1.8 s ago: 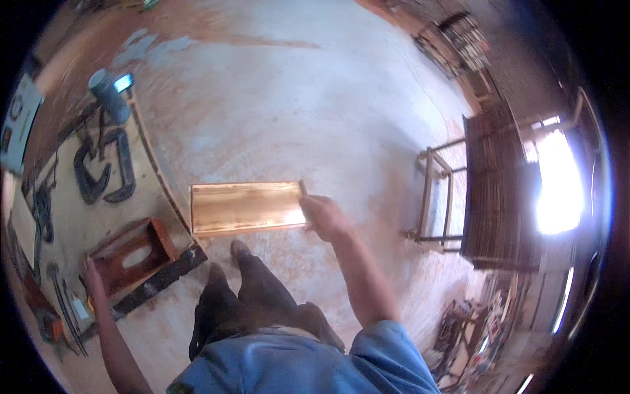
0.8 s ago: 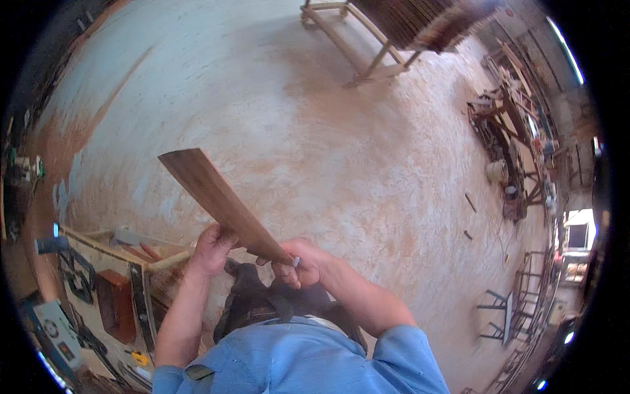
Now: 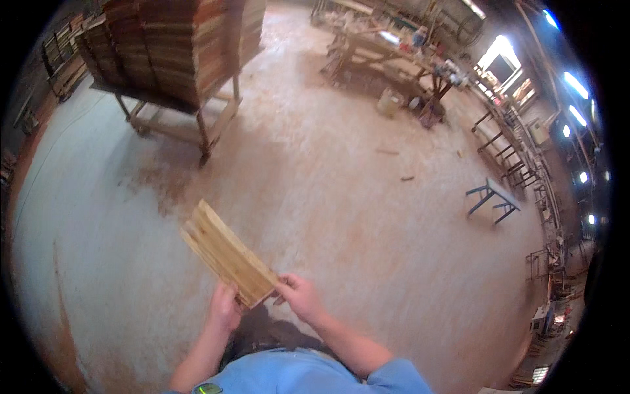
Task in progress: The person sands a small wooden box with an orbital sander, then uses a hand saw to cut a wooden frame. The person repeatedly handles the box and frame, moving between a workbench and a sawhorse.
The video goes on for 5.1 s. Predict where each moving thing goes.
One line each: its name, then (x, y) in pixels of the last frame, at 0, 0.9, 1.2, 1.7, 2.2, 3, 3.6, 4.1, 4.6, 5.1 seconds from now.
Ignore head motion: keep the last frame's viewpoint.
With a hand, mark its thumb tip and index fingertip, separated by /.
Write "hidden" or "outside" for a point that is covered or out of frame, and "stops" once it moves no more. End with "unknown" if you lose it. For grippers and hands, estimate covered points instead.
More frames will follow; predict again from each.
light wooden box lid panel: (229, 254) (369, 148) (386, 132) (390, 89) (377, 64) (333, 56) (335, 54) (353, 51) (417, 84) (473, 140)
wooden frame saw with red cord: hidden hidden hidden hidden hidden (349, 55) (348, 68) (400, 99) (411, 156) (451, 192)
left hand: (235, 283)/(240, 272) (360, 161)/(363, 153) (366, 134)/(365, 130) (370, 83)/(370, 83) (360, 60)/(357, 61) (329, 50)/(321, 50) (333, 45)/(327, 46) (346, 42)/(345, 42) (412, 72)/(413, 73) (470, 125)/(469, 128)
right hand: (276, 284)/(272, 281) (366, 160)/(363, 162) (393, 136)/(392, 135) (408, 95)/(409, 92) (390, 65)/(390, 63) (353, 60)/(354, 59) (349, 67)/(349, 68) (398, 98)/(399, 102) (403, 150)/(401, 151) (451, 192)/(448, 190)

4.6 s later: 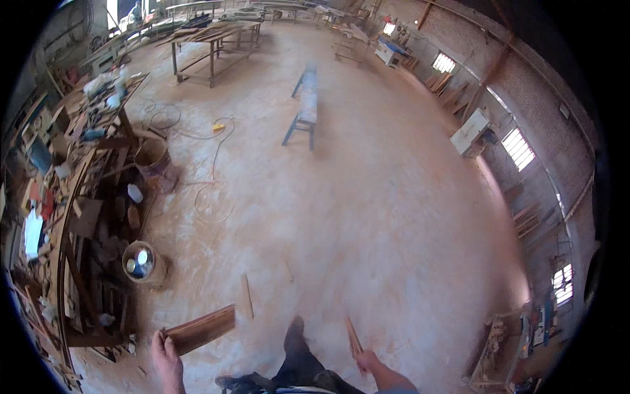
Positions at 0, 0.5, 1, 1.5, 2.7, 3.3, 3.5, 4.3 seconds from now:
light wooden box lid panel: (200, 331) (331, 200) (334, 130) (320, 117) (332, 112) (333, 110) (334, 110) (340, 135)
wooden frame saw with red cord: (353, 341) (399, 288) (411, 234) (391, 123) (319, 68) (320, 69) (320, 70) (300, 104)
left hand: (167, 341)/(161, 330) (296, 189)/(295, 189) (314, 129)/(312, 131) (307, 121)/(304, 124) (332, 123)/(329, 128) (332, 121)/(329, 128) (332, 121)/(330, 127) (356, 141)/(354, 144)
right hand: (353, 357)/(357, 361) (410, 286)/(410, 293) (408, 218)/(407, 222) (389, 118)/(392, 121) (344, 55)/(343, 60) (344, 55)/(342, 60) (344, 56)/(342, 60) (318, 92)/(315, 91)

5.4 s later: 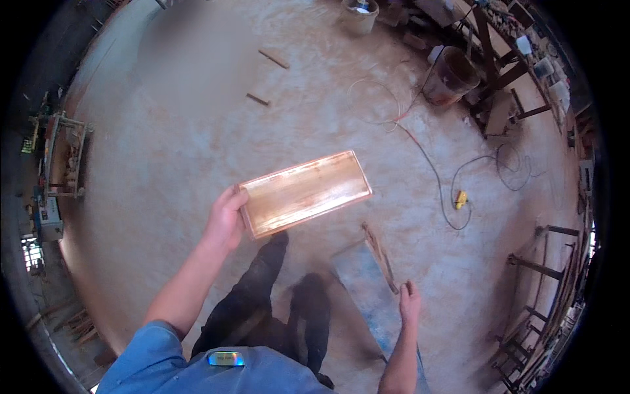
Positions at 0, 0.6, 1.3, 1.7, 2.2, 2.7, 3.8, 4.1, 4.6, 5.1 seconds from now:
light wooden box lid panel: (304, 194) (313, 123) (416, 16) outside (433, 14) (434, 12) (500, 36) (492, 36) (431, 51) (375, 191)
angle grinder with sanding disc: (480, 21) (480, 21) (480, 21) (480, 21) (476, 32) (486, 31) (392, 19) (360, 40) (353, 96) (345, 66)
left hand: (246, 195)/(252, 187) (241, 139)/(249, 129) (402, 23)/(407, 11) outside (442, 12)/(431, 17) (447, 17)/(439, 23) (487, 46)/(467, 43) (484, 70)/(454, 63) (432, 98)/(425, 96) (409, 237)/(397, 233)
right hand: (402, 287)/(406, 282) (288, 154)/(285, 154) (410, 26)/(398, 33) (504, 32)/(499, 38) (480, 4)/(480, 13) (485, 12)/(482, 16) (436, 4)/(416, 24) (419, 3)/(404, 46) (352, 54)/(360, 98) (326, 54)/(333, 85)

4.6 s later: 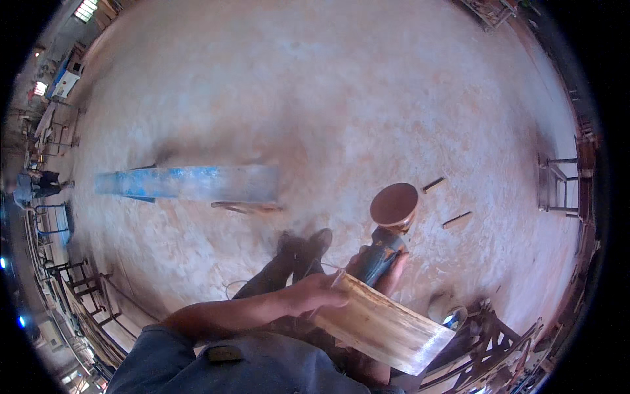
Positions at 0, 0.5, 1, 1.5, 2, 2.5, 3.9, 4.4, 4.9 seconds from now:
light wooden box lid panel: (381, 323) (300, 218) (287, 187) (293, 193) (293, 190) (291, 188) (297, 192) (290, 186) (292, 187)
angle grinder with sanding disc: (381, 251) (394, 246) (320, 228) (281, 220) (269, 216) (265, 213) (281, 211) (268, 209) (277, 210)
left hand: (345, 300)/(350, 297) (250, 226)/(258, 219) (261, 199)/(266, 191) (264, 202)/(266, 192) (268, 201)/(271, 192) stops
right hand: (412, 259)/(375, 245) (423, 243)/(397, 234) (315, 248)/(322, 239) (272, 247)/(294, 238) (260, 244)/(285, 231) (258, 240)/(282, 228) (272, 236)/(296, 227) (260, 239)/(285, 226) (266, 237)/(293, 227)

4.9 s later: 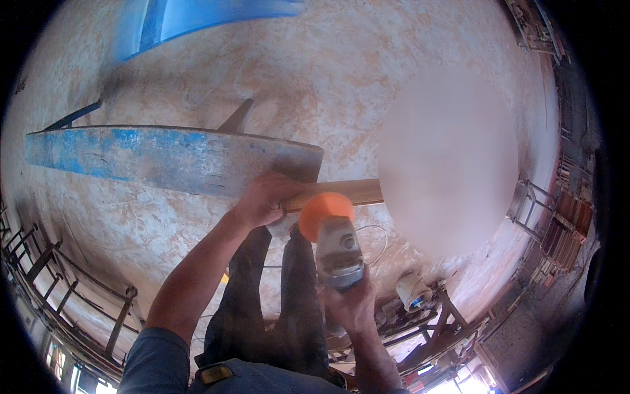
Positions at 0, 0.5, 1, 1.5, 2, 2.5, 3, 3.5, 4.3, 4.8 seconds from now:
light wooden box lid panel: (343, 193) (344, 193) (337, 196) (341, 196) (343, 193) (341, 195) (336, 197) (364, 211) (460, 318) (406, 354)
angle grinder with sanding disc: (337, 248) (324, 249) (409, 249) (349, 257) (322, 248) (350, 246) (433, 251) (434, 296) (352, 385) (316, 391)
left hand: (293, 202)/(310, 189) (297, 204)/(305, 190) (287, 197)/(297, 189) (280, 200)/(300, 187) (299, 207)/(301, 191) (291, 202)/(298, 187) (281, 198)/(295, 188) (298, 230)/(318, 216) (450, 330)/(459, 314) (400, 364)/(411, 357)
right hand: (316, 285)/(346, 262) (310, 284)/(339, 264) (396, 262)/(401, 251) (328, 290)/(350, 268) (306, 289)/(337, 264) (332, 281)/(360, 261) (426, 259)/(425, 251) (456, 300)/(432, 283) (357, 392)/(349, 382) outside/(318, 388)

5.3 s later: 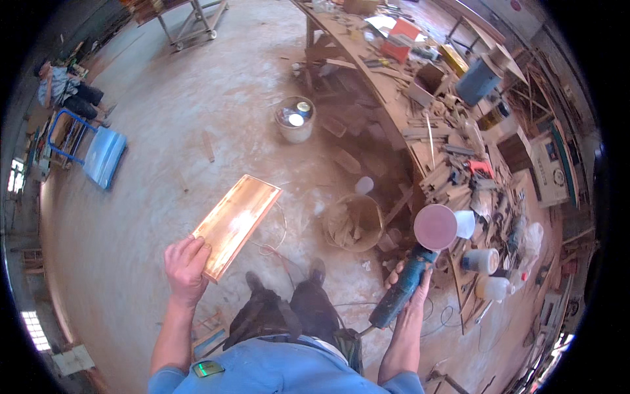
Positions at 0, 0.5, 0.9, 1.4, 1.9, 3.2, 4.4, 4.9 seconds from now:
light wooden box lid panel: (234, 228) (170, 212) (182, 186) (238, 121) (227, 117) (120, 177) (53, 217) (44, 195)
angle grinder with sanding disc: (413, 268) (385, 248) (394, 195) (441, 163) (447, 165) hidden hidden hidden
left hand: (208, 259)/(207, 248) (154, 243)/(150, 232) (167, 216)/(161, 205) (209, 147)/(207, 136) (204, 145)/(200, 136) (127, 190)/(122, 180) (51, 237)/(51, 237) (39, 207)/(41, 208)
right hand: (435, 268)/(408, 260) (399, 241)/(378, 241) (405, 190)/(388, 189) (437, 157)/(433, 163) (442, 157)/(445, 172) (126, 179)/(133, 189) (51, 198)/(54, 201) (45, 178)/(48, 181)

